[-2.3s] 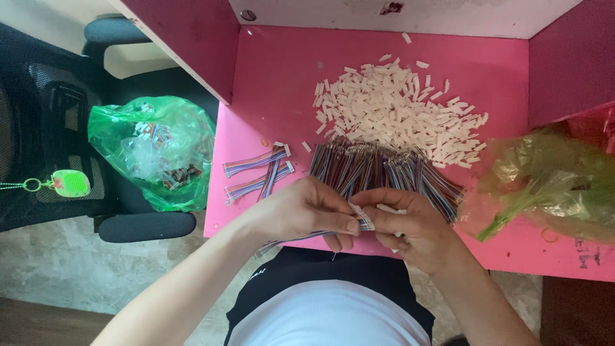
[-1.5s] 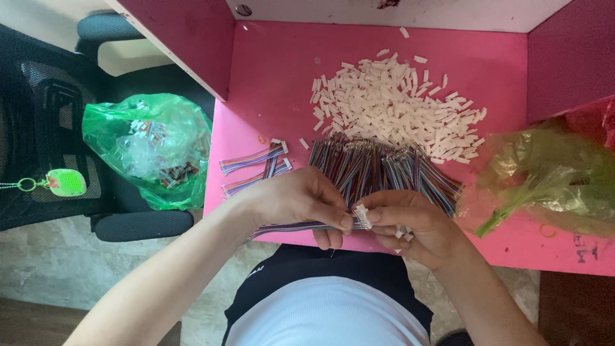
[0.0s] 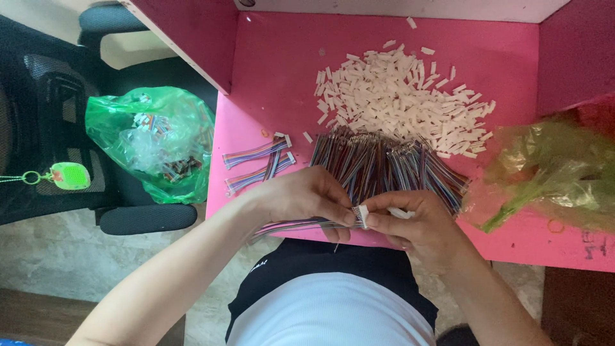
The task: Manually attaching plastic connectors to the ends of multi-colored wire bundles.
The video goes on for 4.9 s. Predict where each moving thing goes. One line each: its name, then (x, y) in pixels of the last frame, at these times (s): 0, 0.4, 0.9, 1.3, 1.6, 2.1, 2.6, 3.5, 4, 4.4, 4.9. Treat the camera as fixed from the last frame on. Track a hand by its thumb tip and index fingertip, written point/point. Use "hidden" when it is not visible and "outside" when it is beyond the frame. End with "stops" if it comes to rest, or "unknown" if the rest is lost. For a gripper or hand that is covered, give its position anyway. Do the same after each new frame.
multi-colored wire bundle: (306, 224) (313, 224) (309, 217) (311, 220) (313, 224) (344, 212) (350, 218) (353, 214) (336, 218) (346, 201) (339, 196)
white plastic connector: (363, 216) (368, 202) (366, 203) (369, 204) (370, 206) (366, 204) (368, 207) (365, 205) (356, 205) (356, 197) (349, 193)
handful of white plastic connectors: (401, 214) (406, 203) (403, 203) (406, 215) (412, 229) (402, 227) (407, 232) (402, 230) (389, 206) (386, 220) (379, 225)
left hand: (354, 220)/(349, 230) (359, 210)/(357, 221) (348, 199)/(351, 209) (348, 200)/(346, 209) (348, 202)/(345, 202) (347, 192)/(342, 194) (350, 200)/(338, 200) (352, 200)/(348, 196) (348, 211)/(341, 220) (348, 201)/(335, 210) (341, 199)/(330, 210)
right hand: (372, 219)/(365, 211) (373, 207)/(368, 200) (374, 206)/(367, 198) (378, 204)/(367, 198) (380, 207)/(369, 201) (375, 204)/(367, 200) (377, 207)/(369, 202) (372, 208)/(366, 205) (358, 211)/(355, 207) (362, 202)/(358, 196) (358, 196)/(354, 193)

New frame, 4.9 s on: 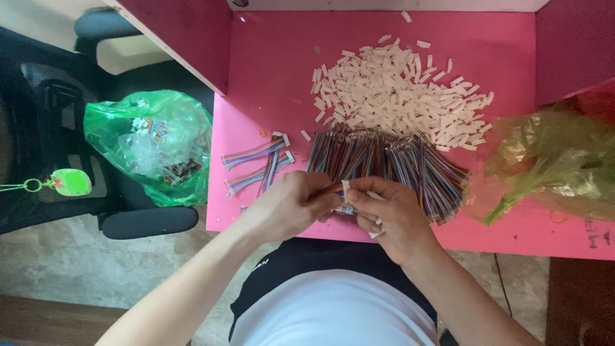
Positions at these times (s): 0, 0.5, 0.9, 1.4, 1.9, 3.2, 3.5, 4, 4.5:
multi-colored wire bundle: (332, 195) (262, 165) stops
white plastic connector: (346, 192) (297, 146) stops
multi-colored wire bundle: hidden hidden (361, 197) (344, 172) (333, 174) (317, 232) (317, 225) (324, 229) (318, 221)
handful of white plastic connectors: (377, 224) (410, 223) (369, 237) (373, 231) (377, 224) (387, 224) (391, 228) (377, 232) (385, 211)
left hand: (339, 198)/(327, 210) (333, 203)/(318, 191) (346, 222)/(338, 213) (346, 186)/(356, 190) (325, 147)/(340, 150) (359, 193)/(361, 199) (357, 189)/(360, 194) (357, 191)/(364, 199) (347, 189)/(355, 193)
right hand: (356, 195)/(352, 193) (399, 185)/(388, 183) (353, 205)/(350, 217) (355, 221)/(355, 229) (351, 228)/(347, 233) (370, 176)/(361, 186) (388, 167)/(363, 186) (375, 169)/(354, 181) (372, 173)/(350, 174)

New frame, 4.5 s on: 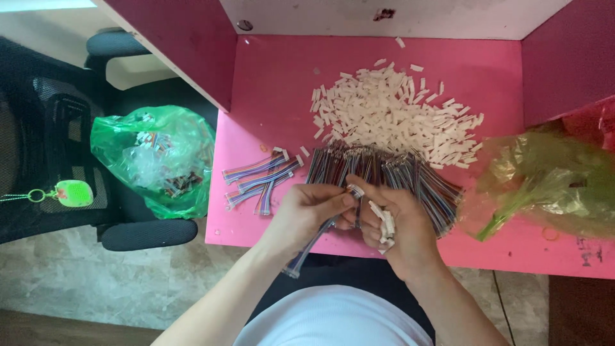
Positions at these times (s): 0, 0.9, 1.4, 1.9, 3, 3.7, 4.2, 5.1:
multi-colored wire bundle: (319, 234) (318, 241) (344, 244) (303, 246) (321, 240) (349, 229) (349, 217) (292, 193)
white plastic connector: hidden (360, 210) (348, 226) (363, 231) (371, 224) (362, 223) (360, 216) (322, 185)
handful of white plastic connectors: (384, 224) (376, 239) (386, 264) (401, 252) (399, 219) (389, 221) (388, 218) (388, 241)
left hand: (348, 202)/(355, 206) (353, 219)/(362, 223) (349, 242)/(354, 244) (345, 235)/(346, 243) (355, 231)/(352, 236) (345, 229)/(339, 240) (349, 222)/(340, 231) (305, 186)/(306, 187)
right hand: (372, 187)/(350, 187) (368, 215)/(358, 204) (364, 231)/(353, 223) (374, 232)/(361, 226) (370, 223)/(362, 219) (359, 228)/(356, 223) (366, 217)/(363, 212) (367, 208)/(361, 205)

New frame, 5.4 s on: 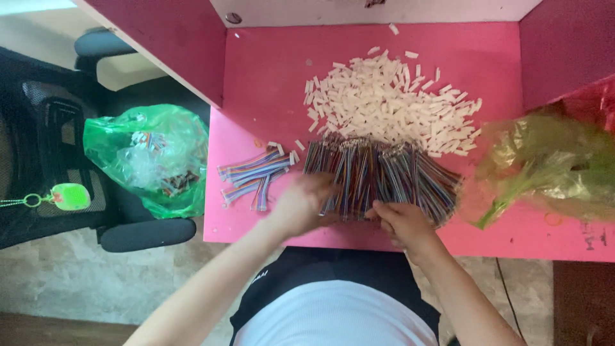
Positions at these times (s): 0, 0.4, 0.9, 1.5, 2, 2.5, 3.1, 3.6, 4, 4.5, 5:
multi-colored wire bundle: hidden (350, 195) (342, 176) (332, 238) (331, 235) (321, 233) (310, 229) (308, 241) (302, 235) (300, 234) (303, 229)
white plastic connector: hidden hidden hidden hidden hidden hidden hidden (355, 200) (364, 217) stops
handful of white plastic connectors: (383, 236) (377, 240) (384, 227) (408, 187) (408, 209) (412, 197) (385, 215) (383, 239) (397, 237) (391, 244) (400, 236)
left hand: (334, 220)/(338, 189) (343, 220)/(345, 213) (356, 203)/(364, 203) (365, 200)/(370, 205) (363, 200)/(369, 203) (356, 191)/(366, 202) (344, 194)/(350, 198) (351, 216)/(358, 220) (347, 225)/(346, 233) stops
right hand: (377, 202)/(370, 219) (362, 208)/(366, 231) (359, 221)/(362, 234) (376, 167)/(382, 203) (393, 172)/(403, 212) (386, 175)/(358, 190) (384, 181)/(366, 172) (368, 210)/(352, 201) (375, 215)/(361, 211) (375, 212)/(359, 210) (373, 217)/(361, 212)

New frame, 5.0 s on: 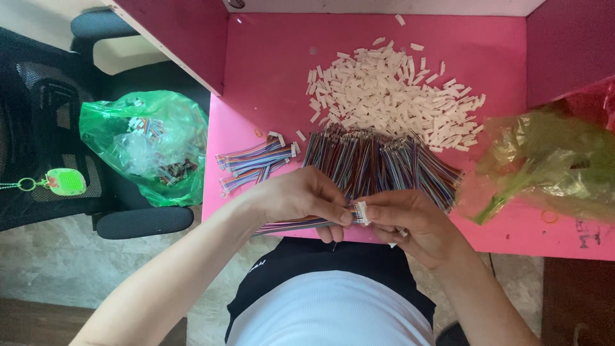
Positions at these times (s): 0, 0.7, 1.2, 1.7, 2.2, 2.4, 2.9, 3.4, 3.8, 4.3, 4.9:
multi-colored wire bundle: (303, 224) (305, 225) (312, 223) (307, 221) (314, 226) (328, 217) (314, 225) (329, 223) (350, 209) (350, 200) (255, 170)
white plastic connector: (362, 212) (363, 211) (358, 204) (359, 210) (355, 208) (354, 200) (356, 212) (357, 210) (359, 205) (357, 200) (293, 151)
handful of white plastic connectors: (400, 233) (404, 235) (393, 210) (395, 211) (388, 209) (386, 204) (390, 209) (390, 206) (391, 205) (388, 203) hidden
left hand: (349, 218)/(347, 227) (351, 218)/(346, 227) (351, 216)/(344, 224) (348, 212)/(343, 224) (347, 212)/(335, 225) (345, 207)/(338, 220) (342, 203)/(338, 207) (343, 205)/(338, 205) (350, 212)/(339, 219) (351, 204)/(345, 214) (365, 211)/(351, 203)
right hand: (373, 213)/(361, 208) (373, 208)/(361, 204) (359, 211)/(355, 203) (364, 212)/(360, 204) (357, 213)/(353, 209) (356, 209)/(352, 207) (361, 210)/(358, 207) (363, 210)/(358, 207) (363, 206)/(359, 203) (366, 198)/(362, 195) (379, 204)/(386, 197)

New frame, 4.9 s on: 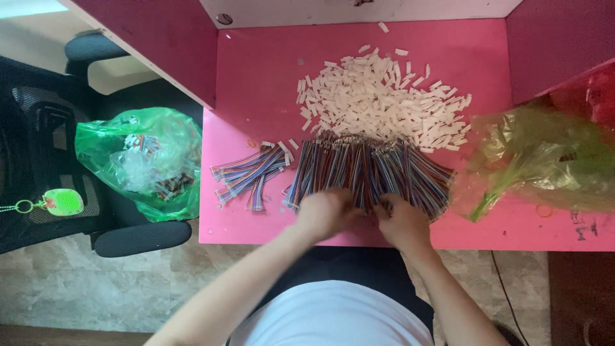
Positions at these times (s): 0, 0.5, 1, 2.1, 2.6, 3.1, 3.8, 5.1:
multi-colored wire bundle: hidden (367, 188) (343, 206) (328, 191) (331, 238) (323, 234) (326, 238) (303, 226)
white plastic connector: hidden hidden hidden hidden hidden hidden (363, 178) (363, 215)
handful of white plastic connectors: hidden hidden (372, 260) (380, 235) (393, 228) (381, 232) (381, 212) (395, 230)
left hand: (362, 214)/(348, 206) (360, 209)/(361, 215) (327, 193)/(360, 212) (306, 137)/(323, 136) (362, 198)/(367, 204) (353, 198)/(361, 207) (359, 216)/(367, 217) (347, 221)/(345, 230)
right hand: (376, 206)/(383, 199) (379, 209)/(374, 219) (362, 218)/(356, 229) (352, 231)/(356, 244) (383, 172)/(387, 204) (372, 177)/(358, 189) (374, 181)/(360, 174) (376, 217)/(360, 209)

